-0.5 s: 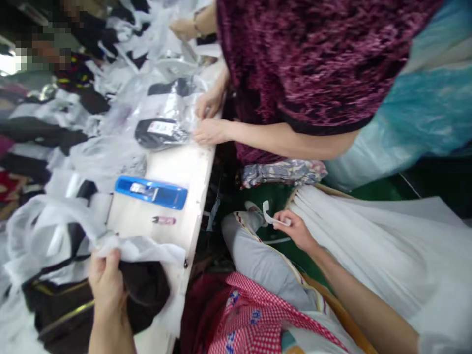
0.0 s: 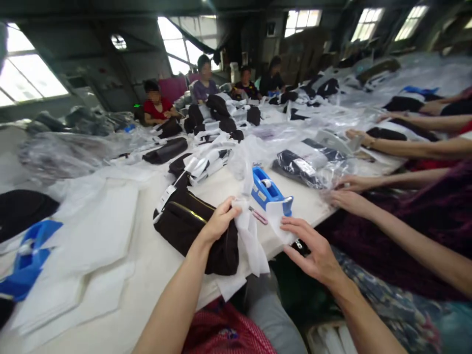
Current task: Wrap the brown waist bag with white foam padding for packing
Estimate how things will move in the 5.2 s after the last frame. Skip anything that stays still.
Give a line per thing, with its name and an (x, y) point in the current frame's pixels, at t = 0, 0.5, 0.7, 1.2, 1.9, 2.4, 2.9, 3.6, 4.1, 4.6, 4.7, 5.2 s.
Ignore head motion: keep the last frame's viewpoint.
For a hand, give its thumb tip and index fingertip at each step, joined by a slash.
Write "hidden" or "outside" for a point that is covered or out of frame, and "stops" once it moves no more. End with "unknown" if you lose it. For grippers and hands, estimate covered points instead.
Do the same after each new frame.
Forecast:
brown waist bag with gold zipper: (193, 226) (186, 228) (188, 229) (186, 229) (186, 226) (187, 227) (187, 226) (186, 227) (187, 226) (185, 227) (184, 227) (179, 229)
small white foam piece: (279, 221) (251, 195) (249, 199) (246, 203) (248, 208) (246, 207) (244, 206) (242, 206) (244, 205) (242, 204) (240, 203) (238, 206)
left hand: (243, 207)/(241, 207) (235, 206)/(237, 206) (240, 209)/(242, 207) (242, 215)/(247, 210) (238, 210)/(243, 204) (242, 213)/(245, 208) (241, 211)/(224, 190) (239, 210)/(241, 207) (238, 212)/(241, 200) (237, 213)/(240, 207) (236, 211)/(238, 207) (233, 212)/(235, 205)
right hand: (287, 243)/(281, 231) (254, 192)/(256, 181) (246, 188)/(252, 178) (241, 189)/(250, 179) (253, 207)/(251, 195) (249, 197)/(249, 195) (248, 202)/(246, 199) (240, 210)/(244, 202) (239, 206)/(244, 203) (239, 211)/(244, 209) (243, 211)/(244, 211) (255, 212)/(242, 216)

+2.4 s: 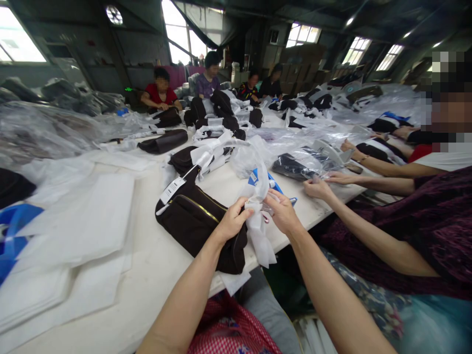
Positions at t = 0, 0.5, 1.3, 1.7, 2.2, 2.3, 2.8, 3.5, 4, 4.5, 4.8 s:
left hand: (254, 209)/(255, 205) (253, 207)/(233, 186) (251, 206)/(251, 203) (252, 207)/(253, 196) (250, 209)/(250, 204) (248, 207)/(248, 203) (246, 208)/(246, 201) (251, 213)/(251, 205) (252, 205)/(241, 208) (252, 207)/(247, 208) (248, 204)/(242, 209)
right hand: (262, 194)/(260, 192) (262, 199)/(258, 196) (255, 206)/(256, 199) (253, 202)/(256, 200) (250, 208)/(253, 206) (254, 207)/(253, 208) (271, 209)/(254, 212) (254, 201)/(258, 204) (255, 202)/(258, 202) (250, 204)/(255, 205) (248, 202)/(254, 204)

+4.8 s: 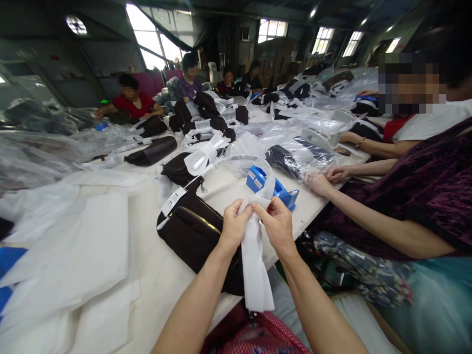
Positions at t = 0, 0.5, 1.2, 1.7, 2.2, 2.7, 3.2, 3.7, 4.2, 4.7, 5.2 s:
small white foam piece: (255, 204) (255, 206) (260, 207) (256, 212) (252, 211) (252, 209) (248, 208) (245, 204) (246, 203) (248, 199) (243, 202)
left hand: (255, 206)/(249, 213) (254, 210)/(257, 210) (257, 211)/(251, 210) (260, 217)/(265, 220) (256, 215)/(261, 222) (255, 211)/(261, 219) (251, 211)/(259, 213) (252, 205)/(253, 212) (254, 205)/(252, 217) (254, 205)/(254, 207) (247, 204)/(248, 212)
right hand: (254, 204)/(260, 205) (256, 206)/(262, 207) (256, 210)/(264, 214) (257, 212)/(261, 216) unknown

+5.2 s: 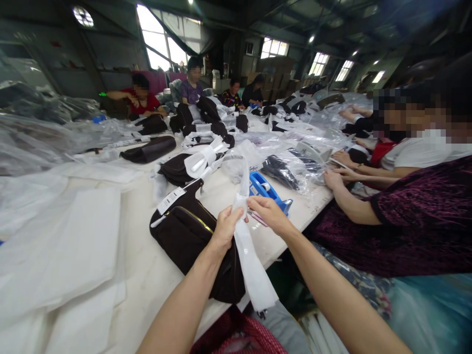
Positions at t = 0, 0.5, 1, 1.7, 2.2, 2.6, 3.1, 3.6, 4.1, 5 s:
small white foam piece: (240, 206) (244, 205) (243, 205) (243, 208) (244, 207) (242, 203) (244, 203) (246, 204) (248, 209) (259, 213)
left hand: (245, 209)/(244, 217) (247, 209)/(246, 218) (247, 209)/(246, 217) (247, 210)/(245, 219) (250, 213)/(246, 219) (243, 205)/(243, 217) (243, 205)/(245, 215) (246, 207)/(248, 201) (250, 210)/(230, 190) (234, 197)/(230, 192)
right hand: (251, 196)/(249, 206) (278, 189)/(279, 196) unknown

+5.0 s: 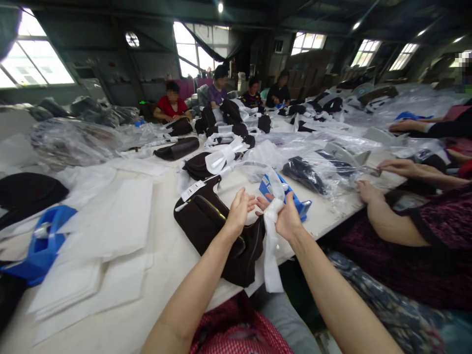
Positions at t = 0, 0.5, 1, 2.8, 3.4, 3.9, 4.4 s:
brown waist bag with gold zipper: (212, 228) (222, 233) (226, 235) hidden (235, 227) (218, 229) (219, 222)
small white foam piece: (273, 209) (278, 214) (279, 205) hidden (178, 164) (153, 231) (155, 223)
long white foam strip: (254, 285) (254, 285) (254, 285) (235, 270) (242, 286) stops
left hand: (248, 190)/(246, 187) (211, 180)/(210, 181) (213, 184)/(210, 181) (231, 272)/(229, 249) (144, 228)/(179, 223) (167, 235)/(166, 225) (164, 234)/(163, 222)
right hand: (289, 190)/(267, 194) (274, 210)/(274, 205) (278, 197)/(271, 193) unknown

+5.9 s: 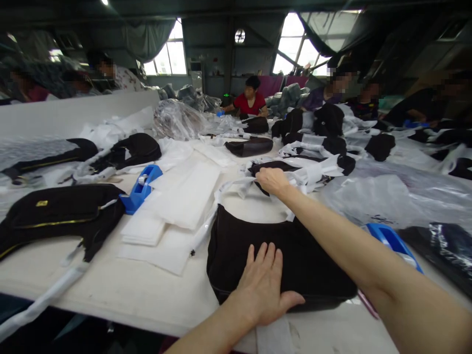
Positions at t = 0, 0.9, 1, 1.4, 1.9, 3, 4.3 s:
long white foam strip: (274, 336) (274, 336) (274, 336) (274, 336) (274, 336) hidden (271, 326)
left hand: (307, 300)/(281, 253) (254, 213)/(260, 198) (254, 211)/(260, 197) (256, 216)/(262, 213) (256, 212)/(259, 211) (274, 235)/(266, 217) (252, 228)/(258, 208)
right hand: (258, 182)/(260, 183) (260, 206)/(259, 208) (259, 206)/(256, 207) (294, 195)/(289, 195) (273, 185)/(271, 188) unknown

